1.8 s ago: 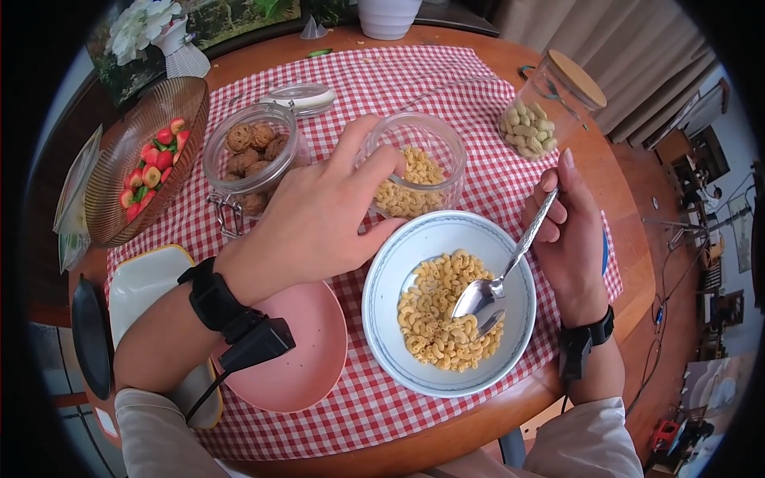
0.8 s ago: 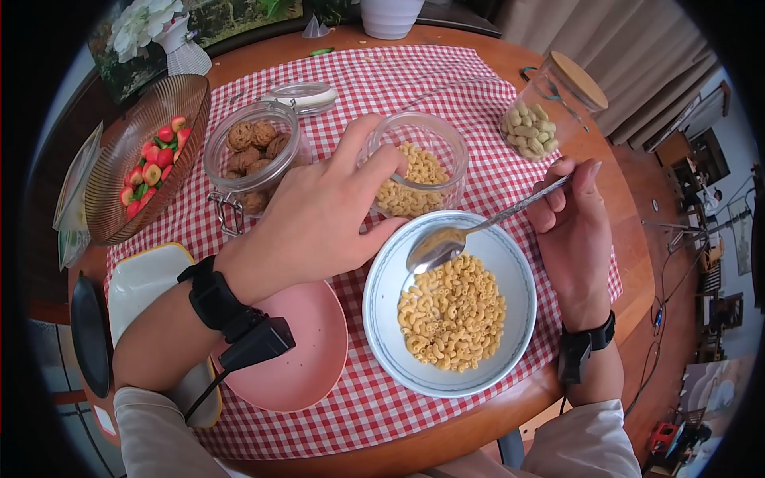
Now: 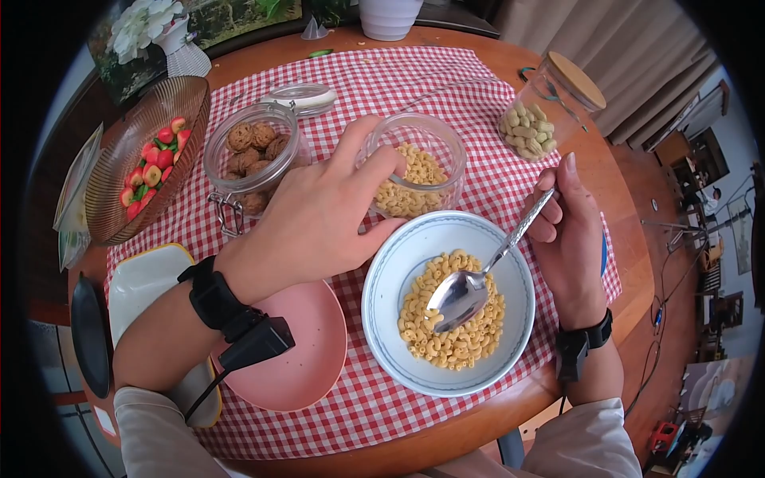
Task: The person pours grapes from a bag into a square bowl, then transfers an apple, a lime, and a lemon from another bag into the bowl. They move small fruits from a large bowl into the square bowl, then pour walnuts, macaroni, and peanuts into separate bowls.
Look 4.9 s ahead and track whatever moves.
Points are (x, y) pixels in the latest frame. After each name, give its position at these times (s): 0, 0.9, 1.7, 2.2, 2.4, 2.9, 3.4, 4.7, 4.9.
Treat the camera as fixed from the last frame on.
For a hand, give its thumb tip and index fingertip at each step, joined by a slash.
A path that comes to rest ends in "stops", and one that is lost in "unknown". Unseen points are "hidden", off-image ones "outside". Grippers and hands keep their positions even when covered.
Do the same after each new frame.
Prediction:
metal spoon with patterned handle: (484, 272) (469, 239) (500, 264) (480, 192) (462, 208) (470, 280) (496, 278) (469, 265) (469, 268)
right hand: (574, 158)/(542, 187) (588, 161)/(551, 173) (570, 161)/(553, 179) (583, 159)/(558, 160) (582, 159)/(552, 165) (564, 168)/(529, 208) (564, 161)/(545, 187) (575, 170)/(533, 194) (561, 165)/(523, 192)

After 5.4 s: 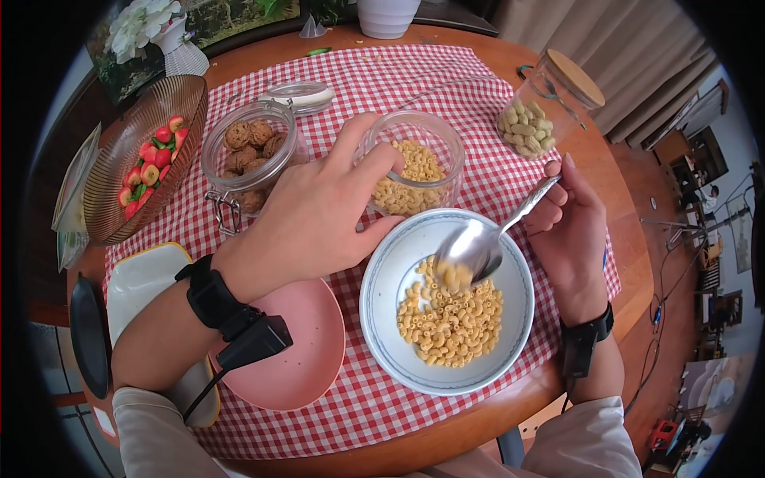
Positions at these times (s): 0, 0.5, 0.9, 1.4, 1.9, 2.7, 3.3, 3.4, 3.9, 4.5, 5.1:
metal spoon with patterned handle: (498, 232) (481, 231) (462, 281) (475, 272) (486, 163) (446, 258) stops
right hand: (568, 159)/(551, 167) (588, 160)/(560, 165) (563, 169)/(524, 202) (554, 160)/(529, 183) (586, 157)/(560, 157) (514, 208)/(494, 176) (498, 247)/(485, 231) (490, 241)/(478, 224) (487, 248)/(477, 226) (499, 236)/(494, 224) (519, 229)/(512, 215)

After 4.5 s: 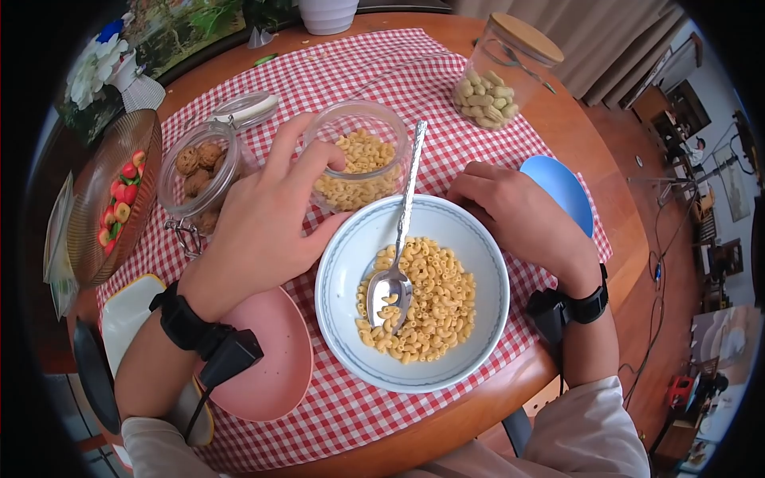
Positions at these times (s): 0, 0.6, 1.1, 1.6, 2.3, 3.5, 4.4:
white bowl with blue rim: (412, 293) (412, 293) (417, 308) (409, 321) stops
right hand: (463, 216)/(457, 204) (481, 206)/(469, 192) (455, 247)/(427, 227) (437, 262)/(416, 239) (425, 273)/(401, 249) (459, 232)/(448, 228) (452, 233)/(453, 223)

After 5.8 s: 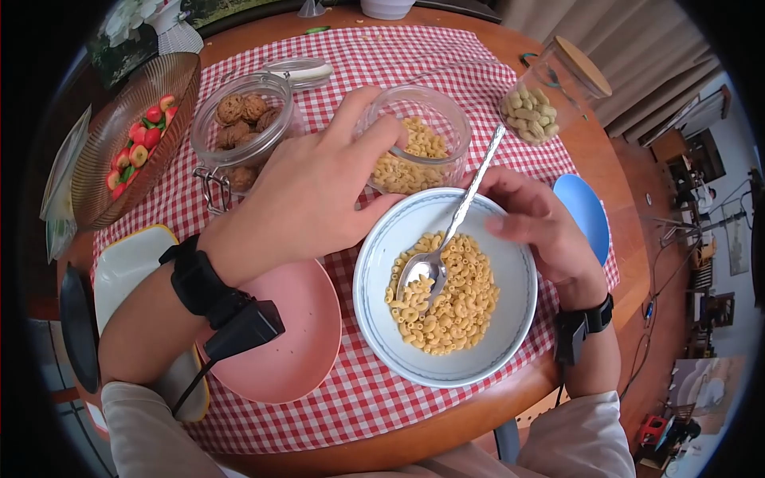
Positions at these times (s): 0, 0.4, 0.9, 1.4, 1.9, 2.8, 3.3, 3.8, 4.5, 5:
metal spoon with patterned handle: (448, 235) (487, 248) (493, 231) (491, 173) (480, 211) (472, 234) (497, 184) (491, 213) (480, 247) (506, 216)
right hand: (478, 224)/(459, 194) (614, 145)/(579, 179) (583, 141)/(549, 186) (589, 140)/(564, 156) (592, 149)/(545, 173) (557, 145)/(530, 175) (580, 144)/(565, 154) (598, 145)/(565, 161) (559, 146)/(528, 183) (580, 146)/(561, 161)

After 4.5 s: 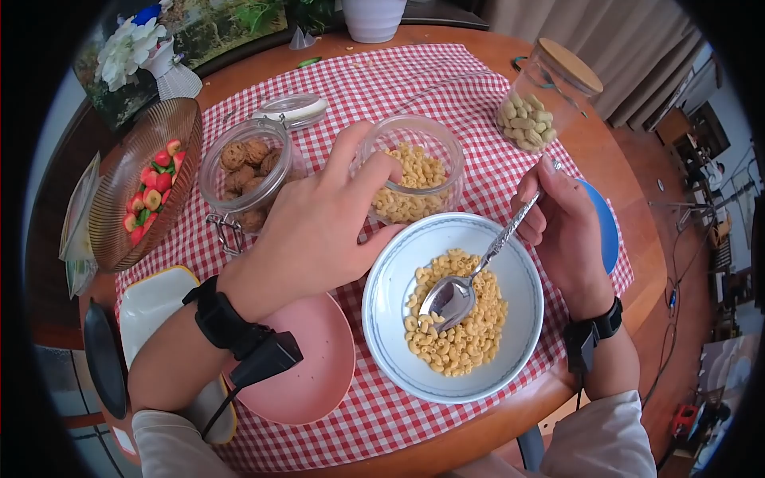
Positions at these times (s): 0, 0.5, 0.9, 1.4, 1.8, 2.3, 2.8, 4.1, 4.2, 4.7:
metal spoon with patterned handle: (477, 270) (502, 235) (499, 216) (466, 264) (487, 246) (476, 167) (484, 221) (446, 268) (446, 268) (459, 270)
right hand: (551, 156)/(523, 198) (574, 151)/(555, 170) (597, 146)/(568, 161) (595, 171)/(541, 207) (582, 147)/(548, 183) (592, 144)/(566, 153) (601, 145)/(569, 164) (540, 179)/(531, 171) (521, 194)/(511, 190) (509, 173)/(482, 197)

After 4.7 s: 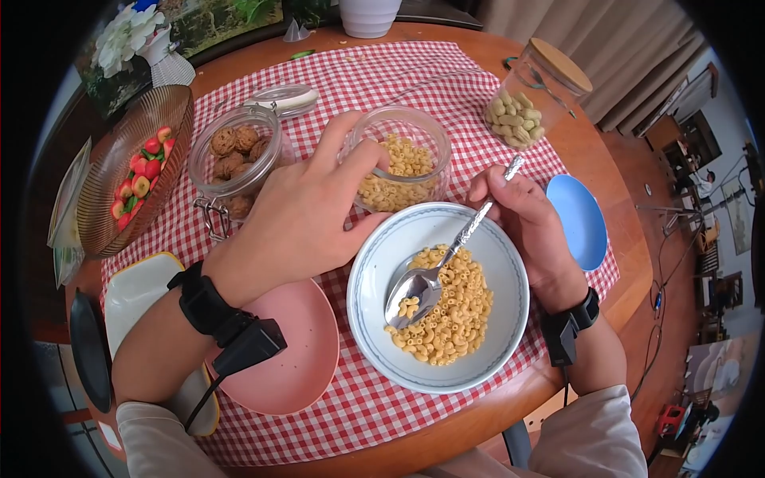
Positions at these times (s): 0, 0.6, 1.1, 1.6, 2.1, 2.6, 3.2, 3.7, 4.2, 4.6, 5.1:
metal spoon with patterned handle: (445, 259) (455, 257) (471, 229) (455, 257) (459, 146) (465, 250) (470, 255) (464, 150) (450, 256) (479, 249) (484, 211)
right hand: (496, 165)/(469, 187) (540, 159)/(502, 207) (581, 138)/(546, 170) (531, 148)/(509, 188) (569, 138)/(535, 142) (571, 143)/(535, 173) (544, 143)/(524, 177) (577, 140)/(541, 146) (564, 149)/(522, 179) (562, 141)/(534, 177) (575, 140)/(553, 164)

